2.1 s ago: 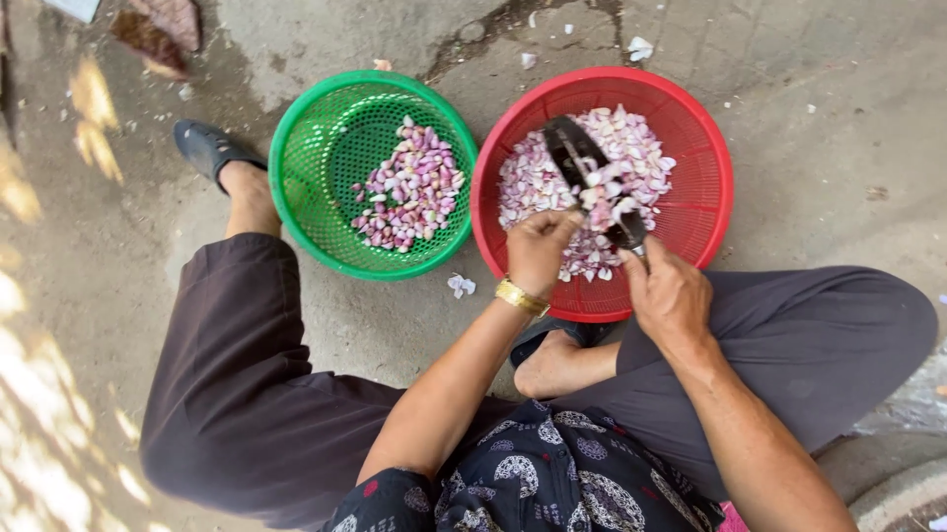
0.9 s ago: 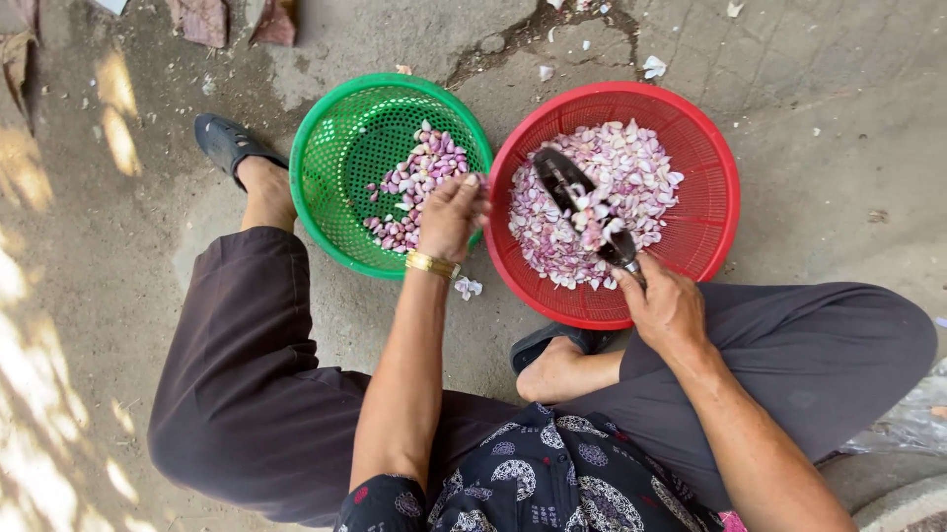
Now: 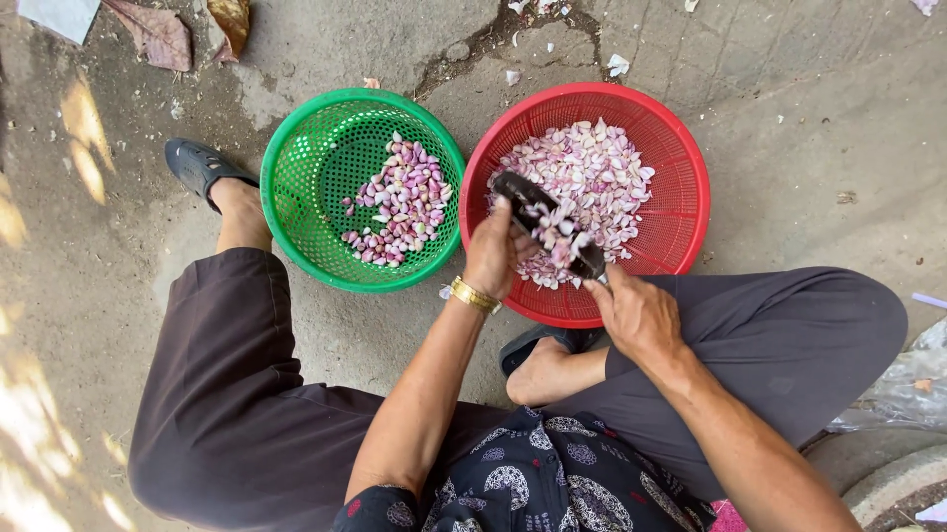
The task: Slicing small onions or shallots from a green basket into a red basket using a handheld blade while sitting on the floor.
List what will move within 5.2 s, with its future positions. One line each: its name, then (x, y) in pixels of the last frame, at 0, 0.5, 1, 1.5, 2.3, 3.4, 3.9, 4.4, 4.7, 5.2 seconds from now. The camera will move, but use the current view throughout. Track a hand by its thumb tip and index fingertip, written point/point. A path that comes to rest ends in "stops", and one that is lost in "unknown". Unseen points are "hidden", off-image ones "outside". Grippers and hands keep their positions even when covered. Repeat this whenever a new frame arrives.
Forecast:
dark slicing knife: (550, 226) (551, 227) (556, 222) (570, 206) (575, 197) (564, 206) (545, 231) (567, 202) (550, 224) (546, 230)
left hand: (501, 203)/(527, 209) (520, 213)/(531, 220) (530, 210)/(536, 205) (549, 216)/(558, 224) (513, 214)/(512, 208) (480, 195)/(496, 202) (504, 197)/(524, 206) (523, 202)/(542, 208) (518, 209)/(528, 208) (524, 203)/(531, 205)
right hand: (593, 285)/(604, 274) (593, 287)/(608, 273) (595, 288)/(608, 274) (602, 273)/(614, 265) (617, 265)/(633, 240) (597, 274)/(609, 263) (588, 284)/(601, 273) (598, 272)/(609, 264) (594, 284)/(607, 273) (592, 289)/(604, 278)

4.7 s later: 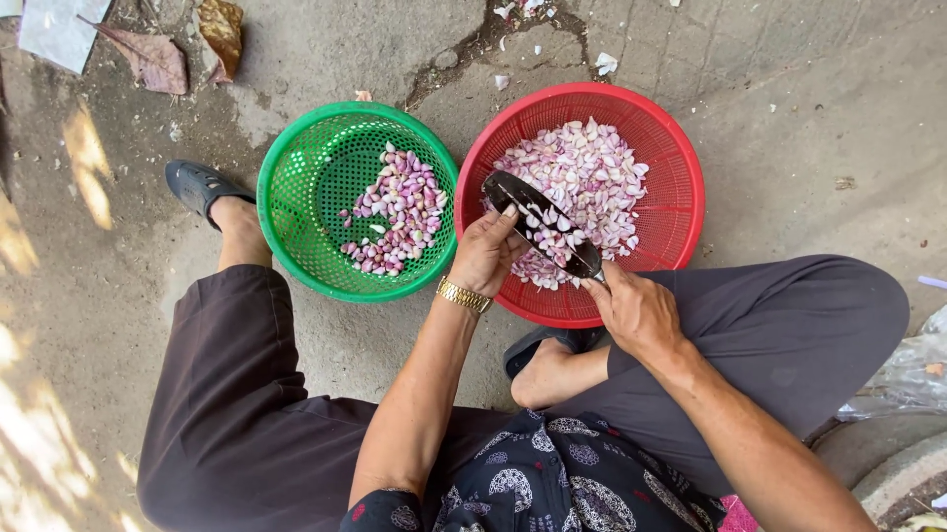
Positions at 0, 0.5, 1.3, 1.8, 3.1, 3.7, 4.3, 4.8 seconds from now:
dark slicing knife: (545, 226) (541, 232) (580, 181) (579, 189) (541, 224) (548, 218) (569, 192) (562, 201)
left hand: (512, 212)/(522, 211) (517, 207)/(525, 208) (550, 243)/(551, 228) (357, 224)/(348, 216) (498, 205)/(510, 205) (516, 213)/(527, 215) (377, 213)/(374, 209) (382, 215)/(378, 215)
right hand: (591, 285)/(604, 273) (589, 290)/(601, 278) (615, 258)/(635, 232) (620, 260)/(633, 234) (587, 282)/(600, 264) (592, 280)/(605, 266) (601, 261)/(615, 258) (594, 267)/(608, 265)

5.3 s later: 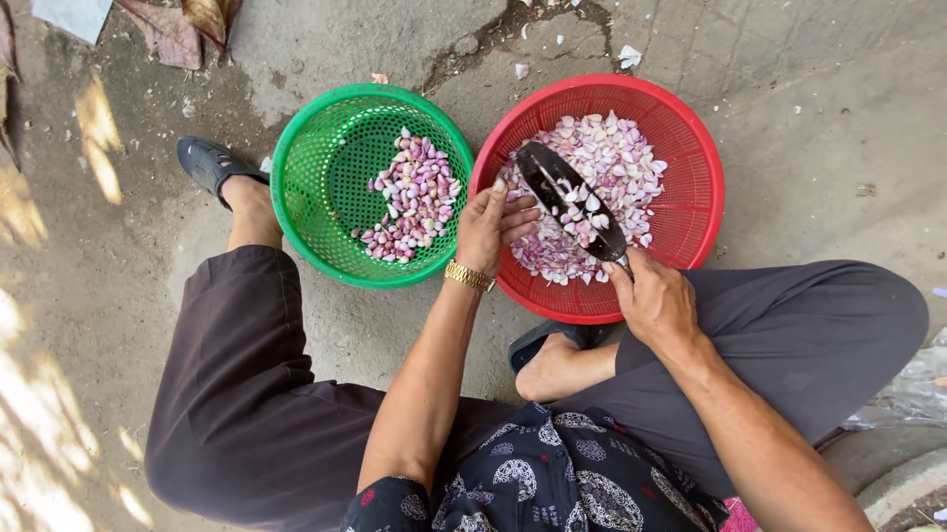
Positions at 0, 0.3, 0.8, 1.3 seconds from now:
left hand: (495, 183)/(509, 193) (519, 196)/(542, 204) (533, 204)/(546, 210) (553, 206)/(560, 219)

